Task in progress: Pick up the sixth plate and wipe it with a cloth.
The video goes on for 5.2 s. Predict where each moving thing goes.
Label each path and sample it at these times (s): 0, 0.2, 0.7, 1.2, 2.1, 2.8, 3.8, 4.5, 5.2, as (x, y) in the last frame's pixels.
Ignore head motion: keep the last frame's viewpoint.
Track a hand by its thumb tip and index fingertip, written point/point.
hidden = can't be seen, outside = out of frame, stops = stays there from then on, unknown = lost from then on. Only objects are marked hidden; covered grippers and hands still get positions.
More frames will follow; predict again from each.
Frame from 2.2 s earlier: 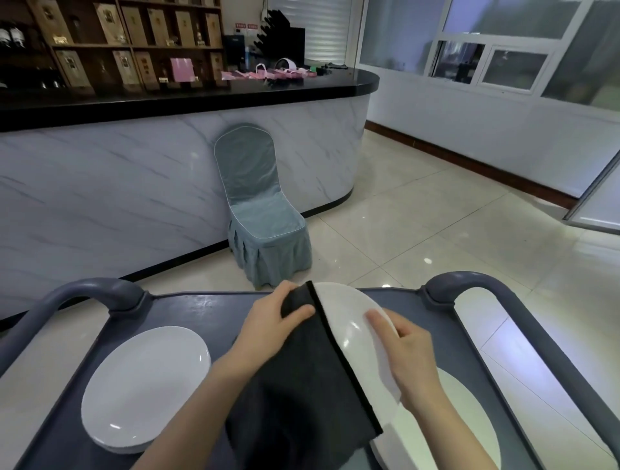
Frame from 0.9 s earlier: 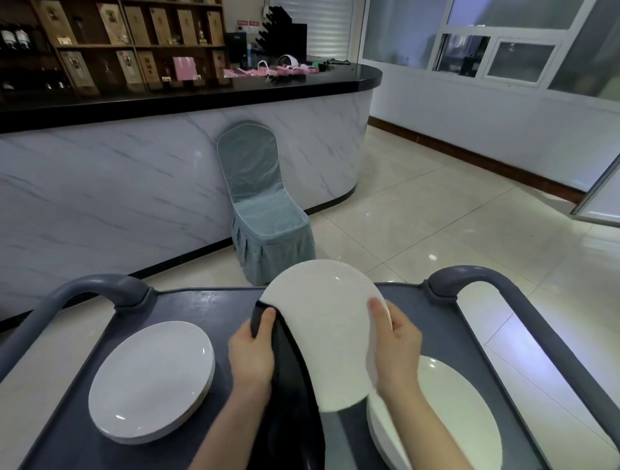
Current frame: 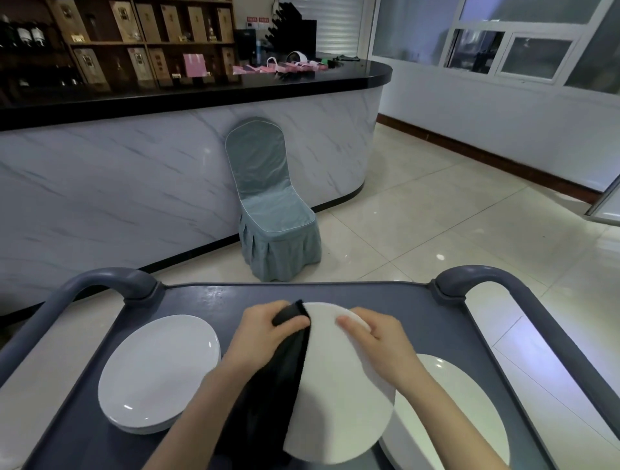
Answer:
white round plate: (331, 383) (333, 369) (336, 393) (309, 336) (330, 396) (330, 377) (305, 334) (309, 349) (295, 316)
dark cloth with purple side: (271, 388) (270, 385) (275, 393) (265, 379) (263, 408) (264, 395) (270, 389) (239, 386) (239, 396)
left hand: (305, 318)/(296, 327) (296, 311)/(291, 322) (319, 332)/(303, 341) (255, 302)/(261, 317) (294, 336)/(290, 345) (286, 319)/(288, 330) (244, 322)/(257, 337) (261, 294)/(263, 311) (234, 293)/(244, 303)
right hand: (339, 315)/(341, 334) (347, 303)/(342, 320) (322, 320)/(337, 340) (348, 305)/(342, 303) (318, 324)/(336, 345) (337, 302)/(353, 328) (357, 306)/(350, 336) (323, 282)/(336, 307) (308, 394)/(294, 343)

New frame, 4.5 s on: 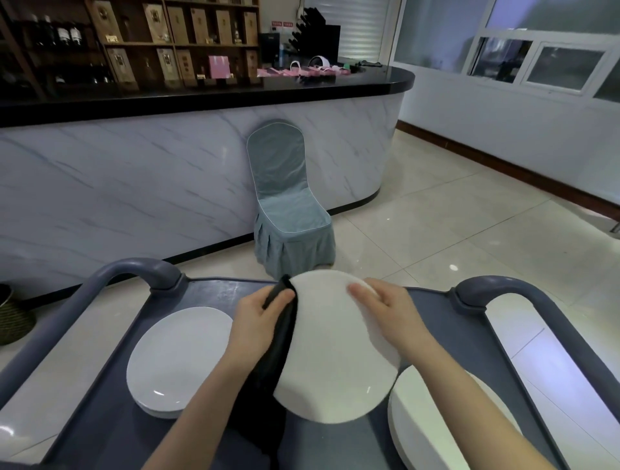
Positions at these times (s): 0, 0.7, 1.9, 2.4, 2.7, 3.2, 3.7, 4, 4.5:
white round plate: (334, 347) (319, 315) (353, 359) (356, 352) (364, 348) (364, 322) (367, 323) (369, 347) (368, 329)
dark cloth with purple side: (266, 378) (263, 389) (332, 346) (312, 372) (311, 379) (303, 380) (339, 353) (334, 369) (317, 380)
left hand: (289, 291)/(291, 307) (261, 288)/(271, 299) (348, 324)/(343, 283) (327, 315)/(325, 278) (321, 338)/(321, 292) (334, 353)/(319, 310) (375, 332)/(378, 289) (359, 300)/(364, 270) (331, 344)/(324, 303)
right hand: (350, 283)/(362, 307) (332, 390)/(321, 340) (371, 312)/(351, 346) (396, 307)/(371, 330) (415, 311)/(387, 318) (413, 292)/(395, 298) (399, 297)/(372, 300) (382, 313)/(357, 317) (417, 296)/(394, 304)

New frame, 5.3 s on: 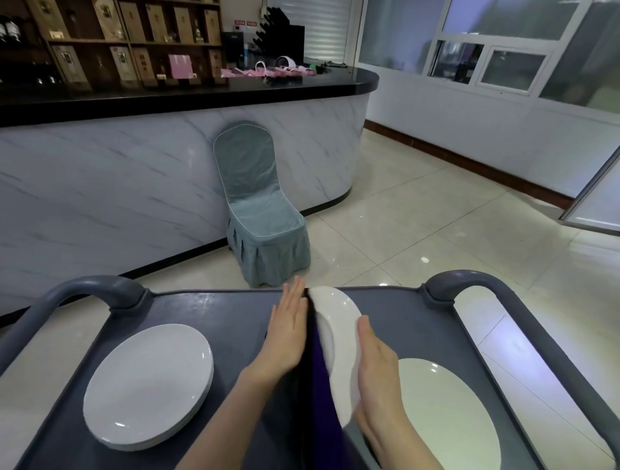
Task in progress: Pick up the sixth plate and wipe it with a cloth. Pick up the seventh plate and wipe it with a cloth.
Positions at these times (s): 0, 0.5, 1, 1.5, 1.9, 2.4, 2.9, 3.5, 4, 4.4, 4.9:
white round plate: (335, 354) (324, 348) (334, 342) (331, 340) (322, 341) (257, 343) (185, 359) (161, 385) (159, 384) (148, 382) (148, 382)
dark cloth with purple side: (312, 388) (305, 379) (304, 394) (303, 405) (296, 414) (265, 413) stops
left hand: (302, 301)/(299, 276) (336, 343)/(329, 301) (323, 343)/(320, 303) (308, 328)/(301, 292) (299, 331)/(289, 296) (207, 329)/(210, 326) (122, 376)/(120, 356) (82, 413)/(89, 384) (83, 407)/(79, 383) (196, 391)/(203, 381) (367, 457)/(372, 418)
right hand: (357, 317)/(334, 334) (366, 315)/(342, 321) (374, 306)/(350, 318) (364, 297)/(342, 310) (338, 299)/(332, 332) (214, 374)/(216, 356) (228, 350)/(225, 342) (203, 366)/(198, 351) (201, 364)/(204, 345) (272, 362)/(276, 348) (454, 431)/(460, 394)

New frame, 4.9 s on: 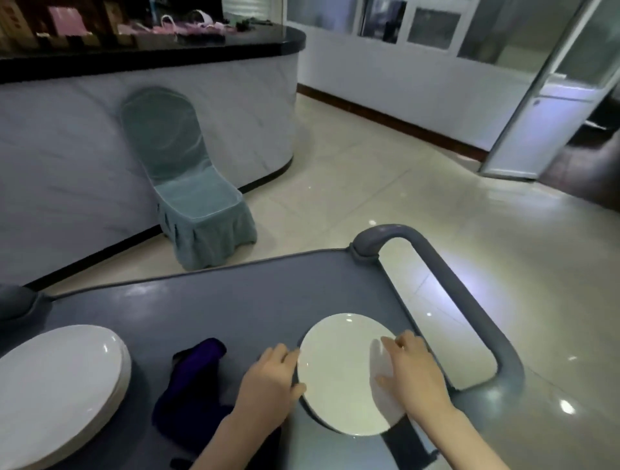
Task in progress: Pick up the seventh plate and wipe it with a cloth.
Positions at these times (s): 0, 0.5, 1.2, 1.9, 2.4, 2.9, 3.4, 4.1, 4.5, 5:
white round plate: (354, 373) (348, 374) (301, 358) (268, 361) (259, 329) (260, 324) (250, 335) (251, 332) (236, 331) (252, 324)
dark cloth with purple side: (194, 402) (194, 402) (226, 426) (199, 392) (229, 364) (216, 373) (211, 366) (204, 366) (211, 352) (215, 368)
left hand: (296, 412)/(299, 376) (305, 385)/(309, 350) (213, 366)/(210, 343) (194, 323)/(190, 323) (244, 378)/(271, 345) (226, 341)/(212, 299) (219, 326)/(212, 286) (211, 330)/(208, 291) (256, 330)/(257, 293) (254, 377)/(261, 337)
right hand: (373, 370)/(379, 337) (397, 387)/(397, 356) (336, 331)/(330, 332) (299, 317)/(286, 339) (297, 293)/(282, 307) (297, 279)/(288, 304) (285, 287)/(280, 321) (291, 285)/(285, 314) (281, 298)/(261, 310) (300, 286)/(279, 306)

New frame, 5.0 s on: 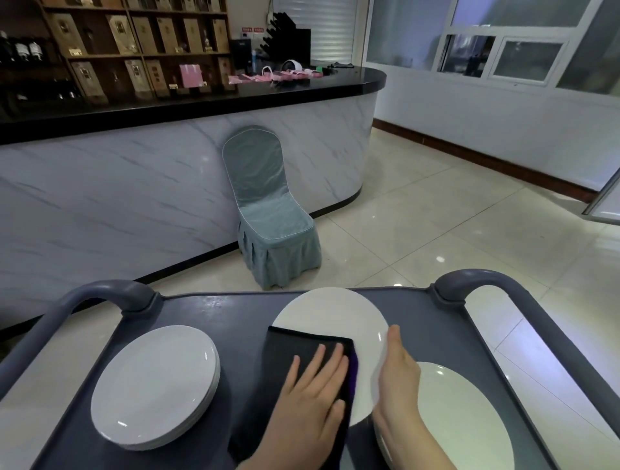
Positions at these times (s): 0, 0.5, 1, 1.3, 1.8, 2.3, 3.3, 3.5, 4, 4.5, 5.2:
white round plate: (331, 355) (344, 349) (330, 379) (340, 402) (333, 383) (327, 368) (324, 399) (322, 384) (316, 398) (314, 382) (312, 358)
dark cloth with purple side: (295, 392) (296, 397) (288, 384) (286, 402) (272, 393) (272, 398) (266, 394) (261, 389) (258, 398) (253, 390) (254, 402)
left hand: (338, 412)/(344, 371) (338, 422)/(337, 380) (311, 325)/(309, 289) (324, 334)/(315, 339) (293, 323)/(296, 321) (273, 327)/(279, 332) (295, 334)/(299, 341) (279, 323)/(285, 328) (287, 333)/(292, 337) (270, 320)/(274, 328) (257, 324)/(263, 332)
right hand: (388, 326)/(366, 343) (405, 322)/(385, 340) (361, 332)/(374, 370) (329, 331)/(330, 352) (353, 321)/(345, 335) (365, 323)/(359, 345) (322, 327)/(332, 347) (337, 311)/(353, 339) (312, 327)/(333, 352) (330, 314)/(351, 341) (344, 302)/(340, 303)

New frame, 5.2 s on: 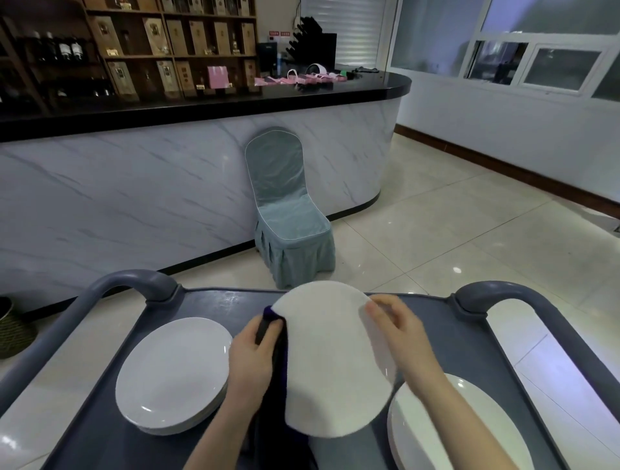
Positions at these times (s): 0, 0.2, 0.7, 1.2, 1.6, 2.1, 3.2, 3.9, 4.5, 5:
white round plate: (331, 359) (341, 402) (337, 392) (327, 384) (333, 380) (333, 375) (326, 412) (330, 395) (314, 339) (316, 344)
dark cloth with purple side: (273, 397) (277, 395) (273, 392) (265, 397) (268, 394) (266, 384) (274, 387) (263, 398) (285, 404) (261, 394)
left hand: (278, 321)/(284, 329) (319, 336)/(317, 343) (298, 328)/(303, 330) (280, 329)/(285, 325) (280, 326)/(290, 329) (293, 319)/(302, 315) (310, 341)/(313, 345) (287, 329)/(293, 335) (257, 342)/(268, 343) (254, 318)/(268, 322)
right hand: (366, 305)/(362, 305) (331, 330)/(352, 352) (356, 323)/(357, 346) (363, 325)/(367, 354) (359, 313)/(367, 344) (351, 315)/(349, 319) (319, 342)/(342, 359) (332, 329)/(340, 339) (360, 336)/(358, 327) (331, 385)/(306, 377)

